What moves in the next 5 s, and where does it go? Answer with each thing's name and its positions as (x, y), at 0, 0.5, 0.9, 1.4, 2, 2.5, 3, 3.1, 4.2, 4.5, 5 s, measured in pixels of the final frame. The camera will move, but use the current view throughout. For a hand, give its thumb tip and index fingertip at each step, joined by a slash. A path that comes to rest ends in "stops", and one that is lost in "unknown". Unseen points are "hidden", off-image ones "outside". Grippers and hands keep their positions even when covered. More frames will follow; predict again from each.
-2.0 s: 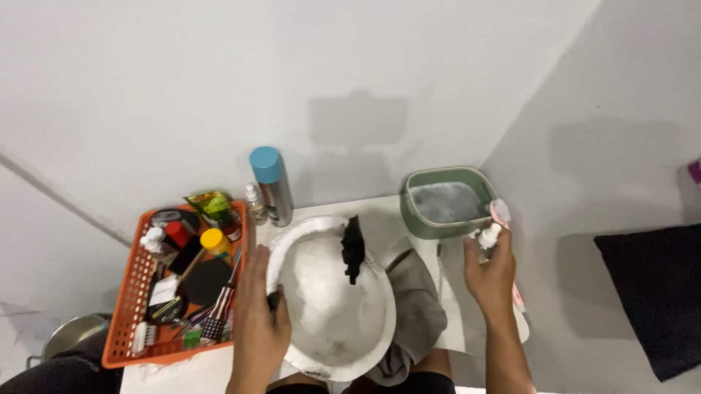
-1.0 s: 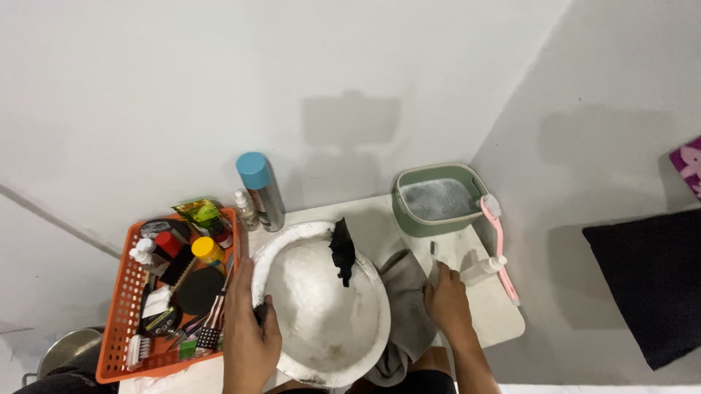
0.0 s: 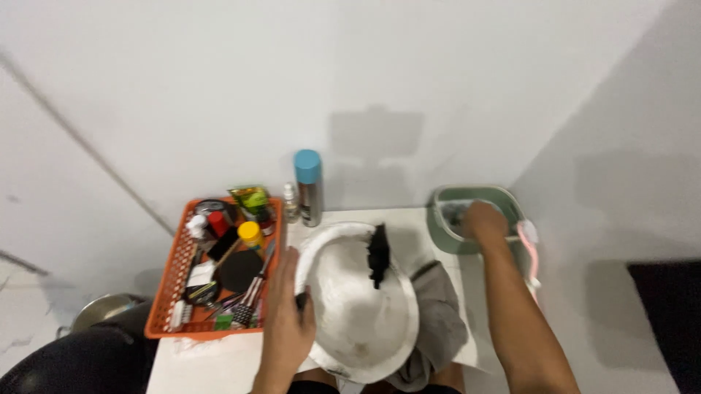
clear toothbrush: (462, 218) (390, 250) (358, 258) (354, 252) (335, 280) (345, 267) (362, 249) (349, 269) (344, 272) (365, 254) (354, 257)
right hand: (471, 224)/(474, 220) (398, 264)/(394, 259) (362, 267)/(358, 272) (364, 261)/(360, 261) (346, 290)/(341, 287) (358, 277)/(355, 282) (365, 260)/(366, 262) (356, 270)/(360, 278) (351, 275)/(349, 284) (363, 262)/(360, 266) (360, 263)/(356, 270)

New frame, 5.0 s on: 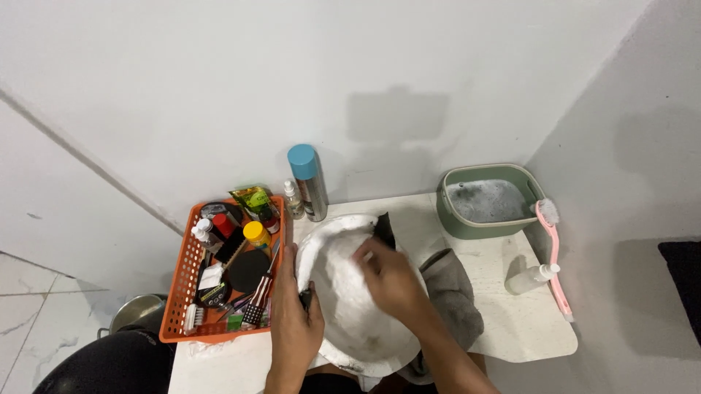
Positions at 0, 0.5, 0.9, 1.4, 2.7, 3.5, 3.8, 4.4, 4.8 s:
clear toothbrush: (350, 254) (348, 257) (474, 193) (469, 205) (359, 252) (333, 273) (355, 254) (389, 224) (376, 235)
right hand: (359, 260)/(356, 266) (355, 261)/(359, 274) (485, 205)/(478, 200) (481, 217)/(484, 218) (371, 262)/(362, 264) (347, 278)/(352, 291) (362, 265)/(360, 271) (399, 243)/(398, 247) (378, 250)/(375, 258)

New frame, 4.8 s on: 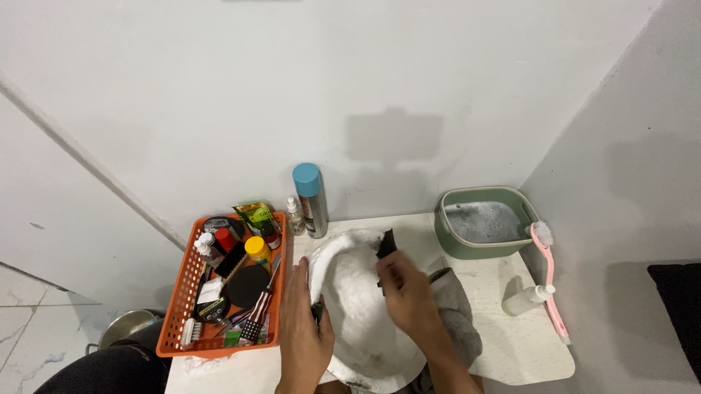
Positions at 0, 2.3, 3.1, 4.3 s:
clear toothbrush: (378, 253) hidden (373, 257) (366, 264)
left hand: (320, 308)/(303, 263) (320, 302)/(303, 261) (319, 310)/(298, 268) (318, 311)/(290, 271)
right hand: (380, 268)/(377, 275) (567, 284)/(565, 251) (385, 276)/(379, 270) (375, 275)/(370, 280)

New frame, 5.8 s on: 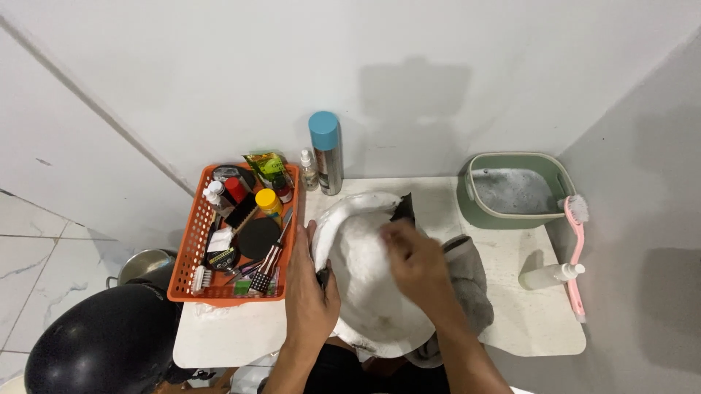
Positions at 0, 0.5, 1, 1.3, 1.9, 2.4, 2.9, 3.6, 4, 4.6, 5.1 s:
clear toothbrush: (379, 225) (363, 242) (362, 236) (386, 223) (399, 211) (393, 217) (390, 211) (386, 224) (381, 232) (361, 244) (342, 264)
right hand: (389, 244)/(379, 240) (377, 251)/(370, 262) (381, 250)/(395, 274) (393, 241)/(385, 235) (405, 232)/(399, 229) (398, 236)/(390, 234) (397, 232)/(393, 229) (398, 245)/(388, 243) (387, 247)/(379, 247) (378, 254)/(379, 281) (358, 270)/(353, 279)

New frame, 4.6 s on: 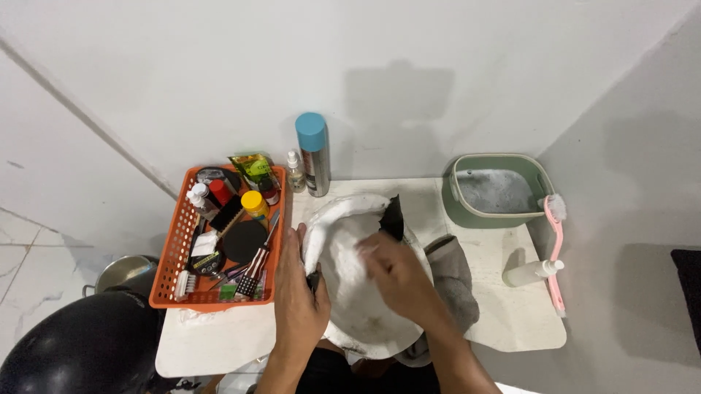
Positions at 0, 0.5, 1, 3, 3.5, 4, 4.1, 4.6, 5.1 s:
white foam helmet liner: (365, 277) (366, 277) (365, 277) (356, 274) (365, 264) (353, 264) (355, 266) (349, 268) (347, 269)
clear toothbrush: (350, 243) (331, 263) (333, 274) hidden hidden (481, 235) stops
gray cloth: (455, 287) (455, 287) (455, 287) (455, 287) (409, 274) (385, 271) stops
left hand: (320, 274)/(292, 234) (321, 270)/(290, 233) (319, 272)/(284, 233) (318, 282)/(310, 230) (324, 293)/(321, 229) (324, 284)/(328, 231) (328, 285)/(332, 228) (327, 281)/(329, 232) (325, 279)/(319, 232)
right hand: (367, 253)/(369, 280) (347, 270)/(342, 278) (346, 277)/(341, 287) (413, 286)/(425, 270) (412, 274)/(422, 253) (371, 243)/(379, 218) (381, 233)/(388, 208) (372, 245)/(365, 208) (369, 247)/(358, 210)

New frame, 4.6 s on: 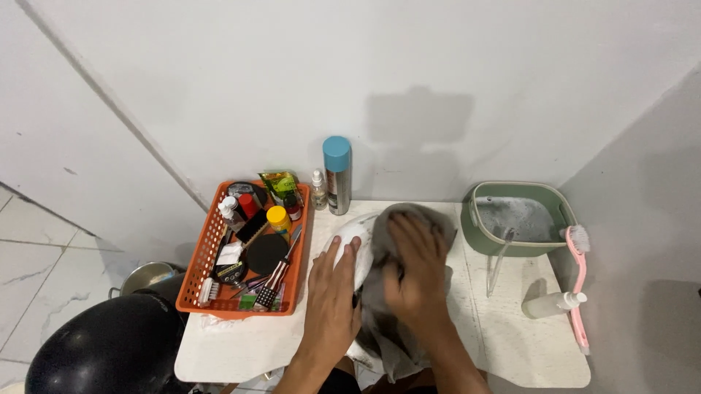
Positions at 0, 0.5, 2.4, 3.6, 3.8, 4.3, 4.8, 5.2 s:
white foam helmet liner: (367, 285) (364, 285) (388, 283) (404, 304) (400, 304) (408, 306) (417, 306) (415, 297)
gray cloth: (400, 287) (400, 286) (456, 296) (475, 308) stops
left hand: (344, 296)/(349, 248) (342, 294)/(341, 248) (343, 275)/(300, 235) (404, 280)/(435, 258) (420, 283)/(453, 270) (419, 267)/(441, 254) (376, 237)/(393, 237) (373, 250)/(357, 239)
right hand: (390, 263)/(384, 228) (387, 265)/(378, 229) (474, 316)/(472, 291) (456, 310)/(460, 278) (459, 309)/(464, 279) (467, 313)/(468, 276) (464, 312)/(468, 273) (463, 284)/(465, 257)

